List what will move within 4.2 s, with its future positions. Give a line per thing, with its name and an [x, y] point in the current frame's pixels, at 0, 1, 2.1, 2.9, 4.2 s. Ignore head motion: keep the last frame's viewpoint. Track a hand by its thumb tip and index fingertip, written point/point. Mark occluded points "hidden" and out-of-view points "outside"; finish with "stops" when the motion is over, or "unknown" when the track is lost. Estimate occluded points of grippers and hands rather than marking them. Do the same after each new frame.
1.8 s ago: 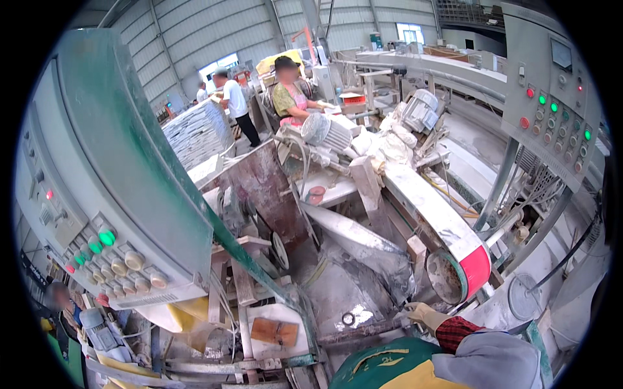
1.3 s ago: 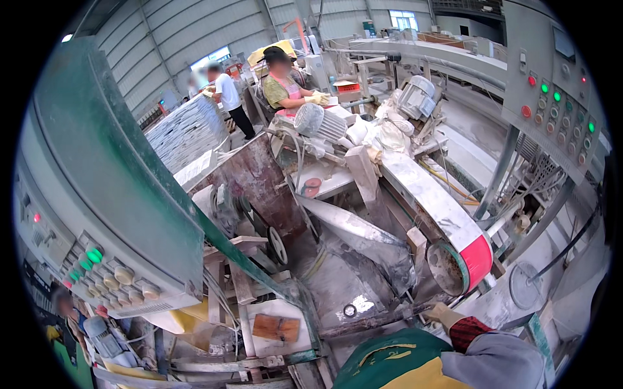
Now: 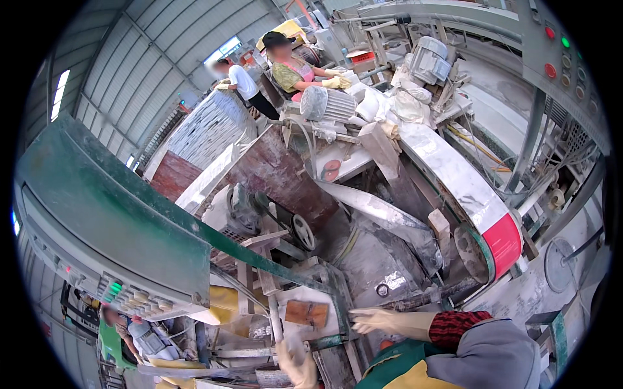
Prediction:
small white stone tile: [294, 348] [503, 226] [494, 218] stops
left hand: [307, 348]/[290, 338] [273, 363]/[260, 352] [249, 381]/[231, 387] [245, 381]/[237, 387] [254, 384]/[237, 388]
right hand: [361, 319]/[355, 310] [497, 233]/[515, 224] [441, 286]/[439, 280] [432, 300]/[428, 290] [422, 301]/[418, 293]

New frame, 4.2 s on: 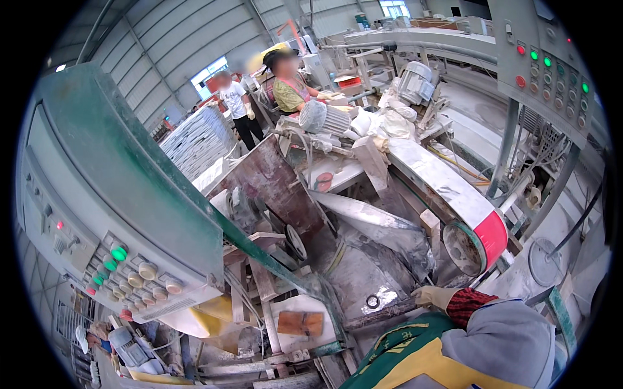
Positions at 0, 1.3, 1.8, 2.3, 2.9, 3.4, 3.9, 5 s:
small white stone tile: hidden [332, 301] [482, 220] [488, 218] [478, 213] stops
left hand: outside [339, 319]/[320, 300] [326, 314]/[325, 310] [298, 345]/[295, 340] [263, 373]/[250, 371] outside outside outside
right hand: [416, 303]/[410, 297] [371, 294]/[361, 289] [474, 232]/[492, 219] [480, 228]/[497, 221] [468, 238]/[478, 226] [426, 294]/[428, 286] [423, 299]/[420, 295] [427, 309]/[423, 303]

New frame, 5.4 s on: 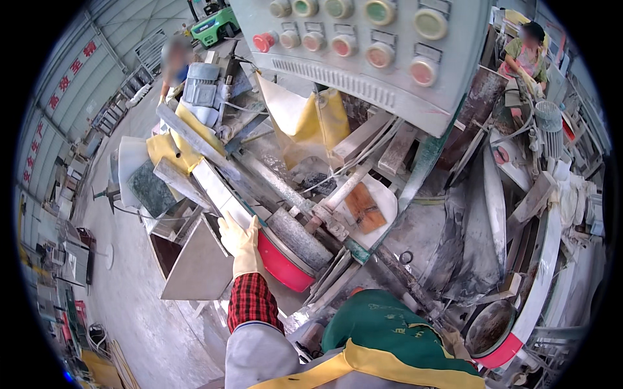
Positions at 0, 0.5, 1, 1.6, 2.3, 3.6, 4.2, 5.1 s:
small white stone tile: [237, 215] [237, 212] [269, 243] [502, 287] [515, 337] [525, 330] stops
left hand: [255, 219]/[227, 211] [260, 219]/[236, 207] [281, 256]/[265, 234] [459, 307]/[481, 288] [348, 234]/[349, 215] [263, 212]/[243, 197] [256, 205]/[233, 200] [263, 227]/[256, 214]
right hand: [442, 328]/[443, 321] [437, 306]/[439, 298] [425, 313]/[428, 307] [469, 294]/[490, 282] [503, 336]/[508, 348] [428, 321]/[427, 318] [431, 308]/[434, 299] [418, 316]/[420, 310]

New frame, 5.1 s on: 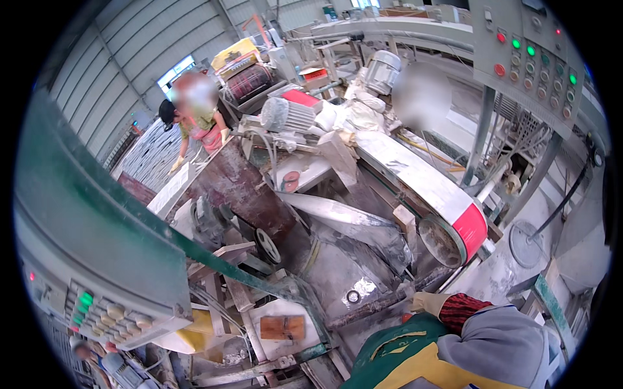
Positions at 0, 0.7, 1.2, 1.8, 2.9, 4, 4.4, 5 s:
small white stone tile: hidden [323, 301] [464, 221] [467, 217] [455, 205] stops
left hand: outside [327, 323]/[306, 306] [343, 312]/[334, 293] [307, 357]/[301, 350] outside outside unknown
right hand: [407, 308]/[403, 303] [345, 302]/[339, 289] [453, 233]/[467, 217] [457, 234]/[469, 217] [406, 285]/[403, 279] [407, 305]/[402, 299] stops

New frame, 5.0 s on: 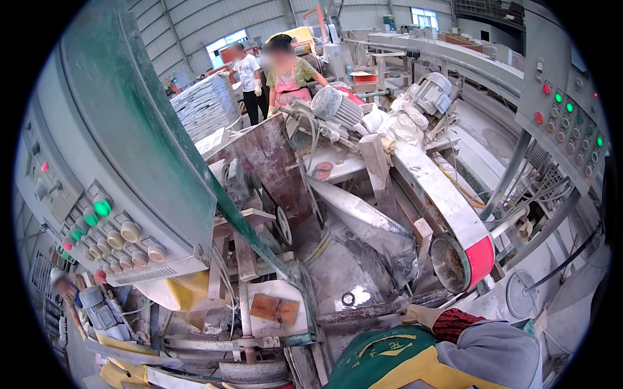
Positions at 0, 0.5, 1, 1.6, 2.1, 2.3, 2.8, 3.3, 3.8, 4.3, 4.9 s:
small white stone tile: hidden hidden hidden outside outside [201, 388] [228, 376] [257, 360] [412, 250] [471, 243] [471, 235]
left hand: [224, 384]/[208, 384] [227, 384]/[211, 385] [229, 384]/[217, 386] [233, 386]/[222, 387] [234, 385]/[221, 388] [216, 381]/outside [217, 386]/[202, 386] [263, 373]/[246, 364] [380, 310]/[379, 281] [337, 328]/[334, 309] [317, 330]/[311, 316]
right hand: [398, 321]/[394, 314] [398, 323]/[395, 315] [397, 323]/[394, 316] [398, 324]/[393, 316] [398, 323]/[393, 317] [399, 322]/[396, 315] [407, 323]/[404, 316] [372, 316]/[367, 313] [403, 262]/[416, 241] [465, 249]/[477, 241] [466, 244]/[476, 244]

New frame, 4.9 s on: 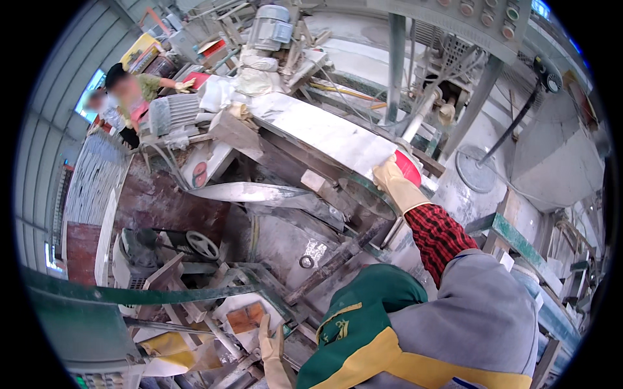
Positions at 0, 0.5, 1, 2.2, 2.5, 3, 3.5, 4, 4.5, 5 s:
small white stone tile: hidden hidden hidden [253, 363] [269, 268] [385, 166] [382, 166] stops
left hand: [281, 326]/[269, 317] [249, 358]/[239, 355] outside [271, 356]/[250, 356] [304, 287]/[281, 272] [295, 308]/[281, 295] [289, 312]/[280, 302] [244, 358]/[236, 353] outside outside
right hand: [377, 168]/[391, 160] [339, 218]/[335, 209] [337, 251]/[331, 244] [300, 302]/[292, 297] [289, 273]/[278, 257] [385, 176]/[394, 157] [385, 173]/[398, 161] [349, 224]/[346, 206] [345, 251]/[341, 244] [345, 266]/[339, 259]

